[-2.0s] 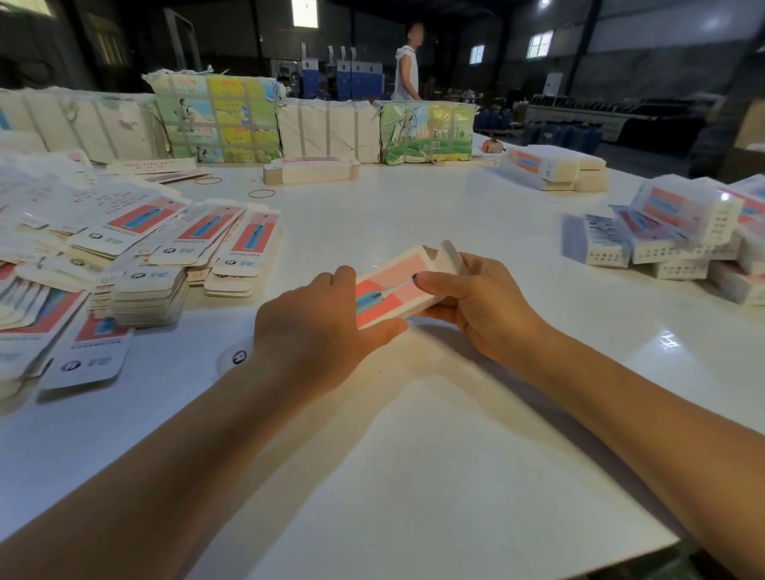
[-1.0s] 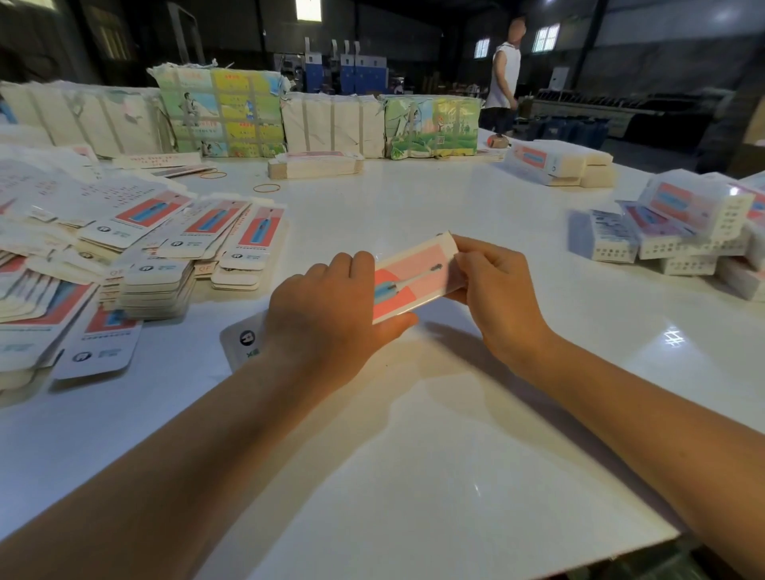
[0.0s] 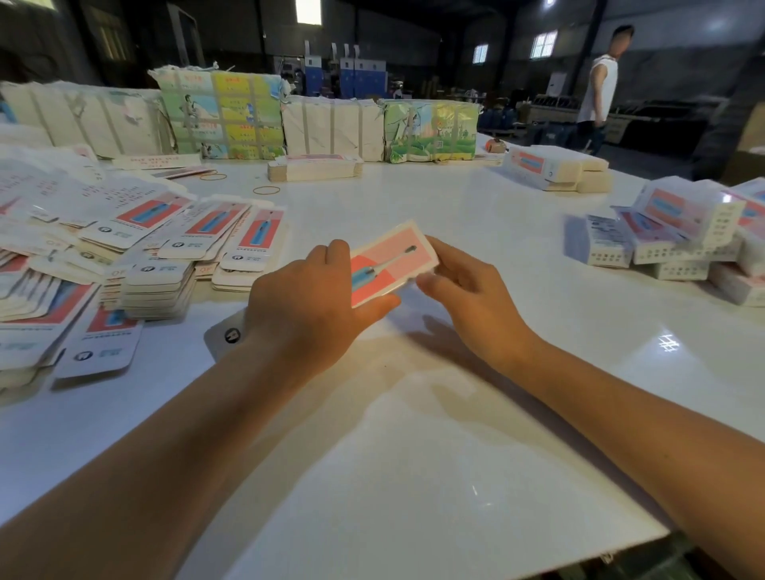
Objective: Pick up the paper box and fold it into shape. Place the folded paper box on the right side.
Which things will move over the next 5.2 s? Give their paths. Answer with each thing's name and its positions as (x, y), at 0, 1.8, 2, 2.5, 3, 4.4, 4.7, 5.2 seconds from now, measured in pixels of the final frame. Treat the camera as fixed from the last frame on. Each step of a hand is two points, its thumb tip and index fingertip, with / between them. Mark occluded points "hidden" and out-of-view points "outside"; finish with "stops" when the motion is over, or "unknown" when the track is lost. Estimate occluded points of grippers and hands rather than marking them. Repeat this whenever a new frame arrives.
pink and white toothbrush paper box: (207, 226) (207, 226) (207, 226) (207, 226) (216, 218) (349, 310) (345, 302) (337, 289)
left hand: (393, 292)/(343, 265) (430, 349)/(433, 312) (426, 345)/(417, 343) (394, 303)/(393, 311) (248, 232)/(208, 230) (350, 345)/(345, 255) (391, 335)/(341, 274) (378, 301)/(329, 287)
right hand: (415, 269)/(401, 236) (762, 105)/(759, 88) (509, 187)/(493, 195) (430, 298)/(431, 314) (428, 301)/(421, 314) (427, 284)/(410, 277) (419, 305)/(402, 285) (471, 245)/(460, 251)

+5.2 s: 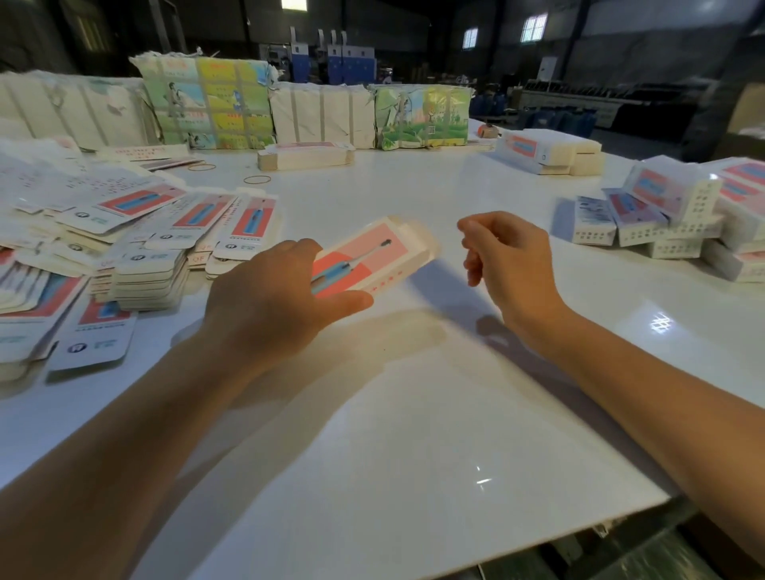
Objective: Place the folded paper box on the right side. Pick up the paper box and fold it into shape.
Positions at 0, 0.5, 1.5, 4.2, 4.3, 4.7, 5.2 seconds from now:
pink and white toothbrush paper box: (335, 273) (353, 286) (361, 288) hidden hidden hidden hidden
left hand: (377, 284)/(326, 272) (385, 300)/(344, 266) (397, 301)/(354, 267) unknown
right hand: (468, 226)/(457, 233) (417, 255)/(419, 219) (412, 260)/(408, 270) outside (698, 114)/(715, 72) (391, 286)/(381, 287) (392, 289)/(381, 292)

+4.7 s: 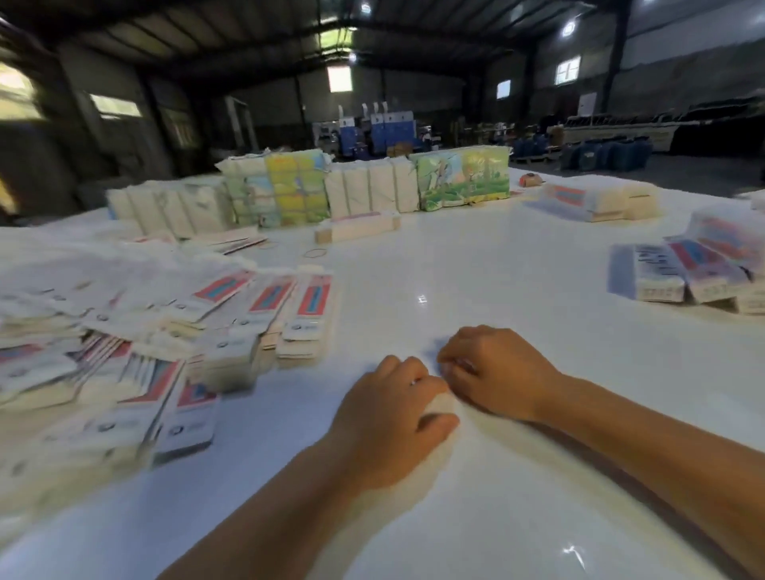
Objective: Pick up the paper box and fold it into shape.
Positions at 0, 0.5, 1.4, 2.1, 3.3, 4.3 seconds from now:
pink and white toothbrush paper box: hidden hidden (400, 334) (393, 348) (408, 365) (410, 363)
left hand: (456, 409)/(446, 382) (370, 290)/(367, 293) (374, 373)/(378, 291) (428, 370)/(384, 336) (445, 385)/(395, 350) (442, 384)/(397, 339)
right hand: (445, 361)/(436, 361) (447, 364)/(436, 365) (509, 300)/(488, 308) (495, 306)/(483, 311) (465, 333)/(464, 341) (474, 317)/(444, 341)

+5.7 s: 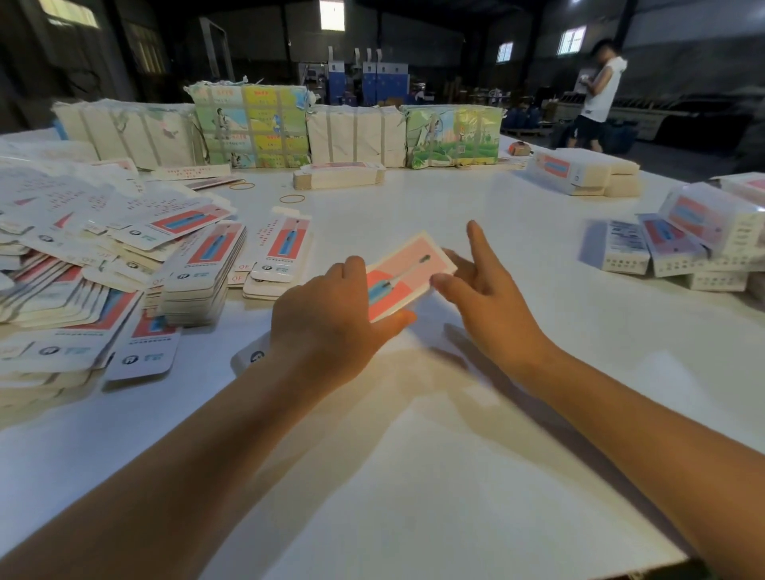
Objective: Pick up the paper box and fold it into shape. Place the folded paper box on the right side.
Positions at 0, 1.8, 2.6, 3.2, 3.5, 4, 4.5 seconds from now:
pink and white toothbrush paper box: (207, 251) (207, 251) (207, 251) (214, 239) (199, 261) (360, 323) (343, 301)
left hand: (412, 304)/(364, 280) (448, 330)/(429, 317) (398, 298)/(400, 304) (240, 257)/(197, 252) (217, 236)/(191, 231) (360, 366)/(365, 286) (377, 322)/(346, 261)
right hand: (431, 270)/(467, 212) outside (419, 306)/(412, 310) (419, 312)/(413, 320) (419, 311)/(414, 317) (455, 262)/(441, 287) (450, 256)/(438, 265)

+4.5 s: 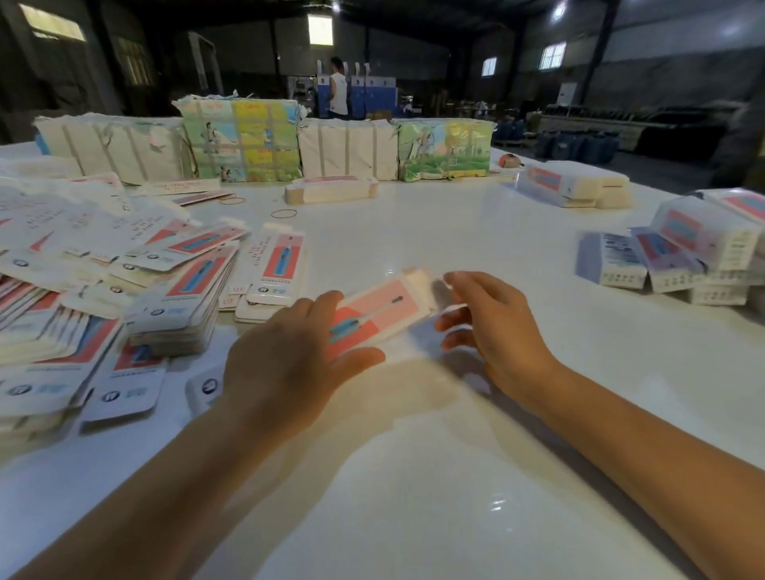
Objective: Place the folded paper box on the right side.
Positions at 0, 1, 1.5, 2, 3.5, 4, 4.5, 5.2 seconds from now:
pink and white toothbrush paper box: (343, 330) (361, 348) (365, 340) (369, 335) (375, 333) outside hidden hidden
left hand: (380, 352)/(344, 284) (396, 371)/(360, 304) (402, 365)/(369, 286) (405, 358)/(361, 295) (394, 355)/(352, 294) unknown
right hand: (452, 277)/(440, 287) (420, 314)/(426, 331) (423, 299)/(427, 332) (438, 302)/(408, 311) (413, 351)/(397, 281) outside outside (442, 327)/(437, 336)

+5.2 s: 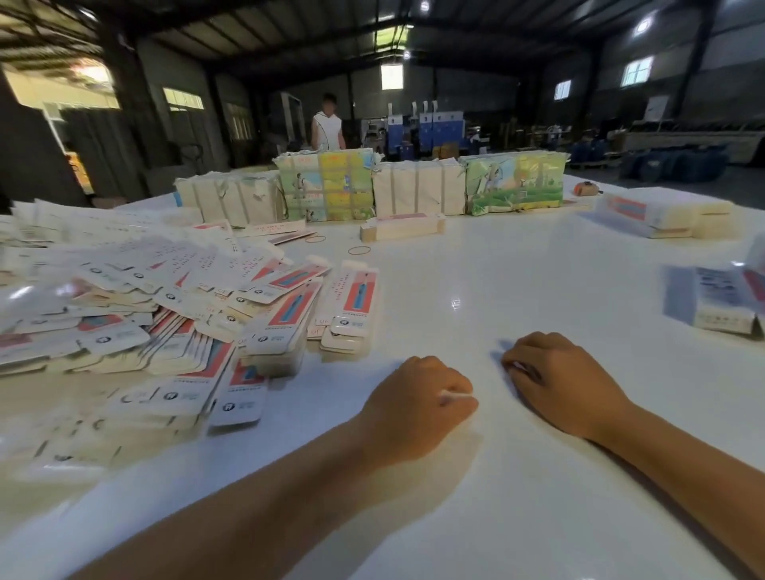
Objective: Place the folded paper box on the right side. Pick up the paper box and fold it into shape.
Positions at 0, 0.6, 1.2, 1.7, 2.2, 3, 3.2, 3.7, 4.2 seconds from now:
pink and white toothbrush paper box: hidden (289, 313) (438, 329) (412, 356) (421, 363) (436, 377) (432, 373) (451, 375) (453, 376)
left hand: (471, 392)/(465, 397) (375, 304)/(342, 298) (439, 371)/(438, 296) (404, 401)/(405, 343) (433, 397)/(415, 356) (468, 416)/(425, 367) (472, 405)/(428, 353) (483, 401)/(433, 365) (480, 407)/(434, 362)
right hand: (511, 365)/(507, 373) (512, 365)/(513, 382) (519, 370)/(510, 372) (540, 336)/(532, 315) (508, 339)/(502, 343) (494, 360)/(481, 355) (485, 357)/(493, 325) (492, 346)/(486, 348) (521, 339)/(485, 320)

